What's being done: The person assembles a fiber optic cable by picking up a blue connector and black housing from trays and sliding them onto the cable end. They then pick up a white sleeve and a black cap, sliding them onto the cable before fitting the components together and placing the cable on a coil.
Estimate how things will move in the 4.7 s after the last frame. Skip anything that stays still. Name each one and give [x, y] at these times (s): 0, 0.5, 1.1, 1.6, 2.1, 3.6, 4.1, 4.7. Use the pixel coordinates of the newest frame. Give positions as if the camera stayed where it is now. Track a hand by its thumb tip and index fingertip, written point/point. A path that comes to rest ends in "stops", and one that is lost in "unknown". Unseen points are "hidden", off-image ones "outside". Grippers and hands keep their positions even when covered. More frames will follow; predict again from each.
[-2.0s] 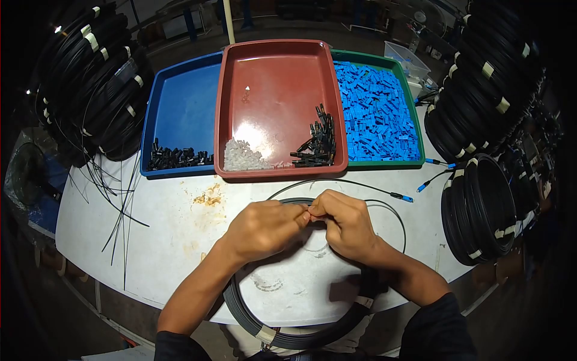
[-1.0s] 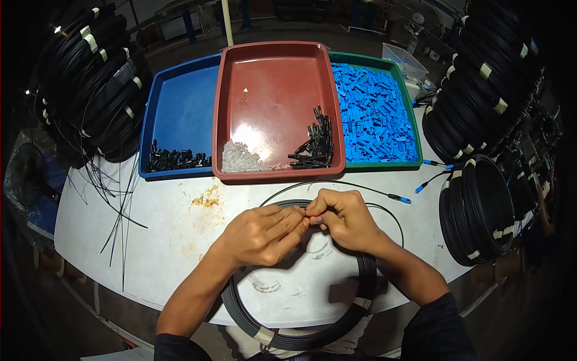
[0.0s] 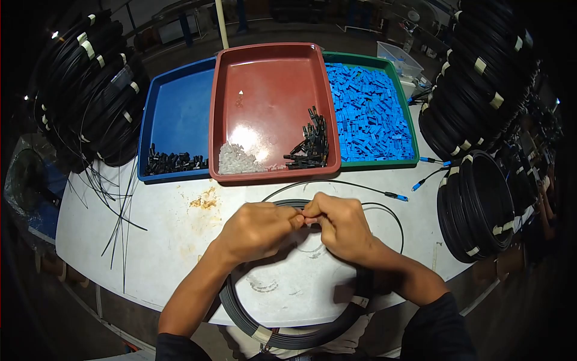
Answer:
left hand: [293, 224]/[298, 220] [297, 216]/[295, 211] [293, 221]/[296, 219] [296, 216]/[296, 208] [290, 222]/[293, 215] [288, 219]/[291, 209] [291, 216]/[292, 207] [293, 210]/[293, 181]
right hand: [312, 218]/[310, 212] [310, 219]/[310, 208] [317, 217]/[307, 208] [311, 216]/[310, 206] [308, 215]/[300, 204] [309, 213]/[312, 212] [308, 214]/[311, 212] [306, 210]/[307, 204]

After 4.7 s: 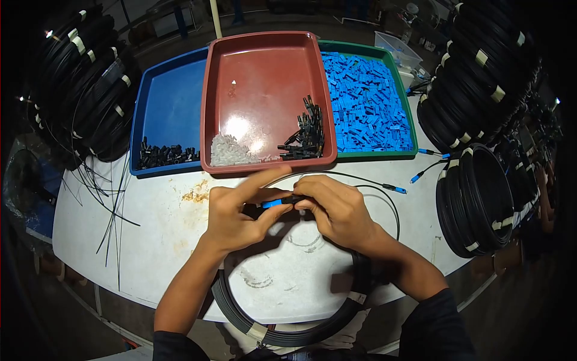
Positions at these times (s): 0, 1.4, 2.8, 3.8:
blue connector with black housing: [279, 202] [285, 196] [234, 173] [212, 184]
left hand: [287, 203]/[286, 172] [278, 203]/[269, 154] [231, 178]/[222, 151] [362, 340]/[365, 287]
right hand: [300, 203]/[301, 197] [305, 195]/[308, 191] [326, 179]/[320, 162] [315, 172]/[303, 173]

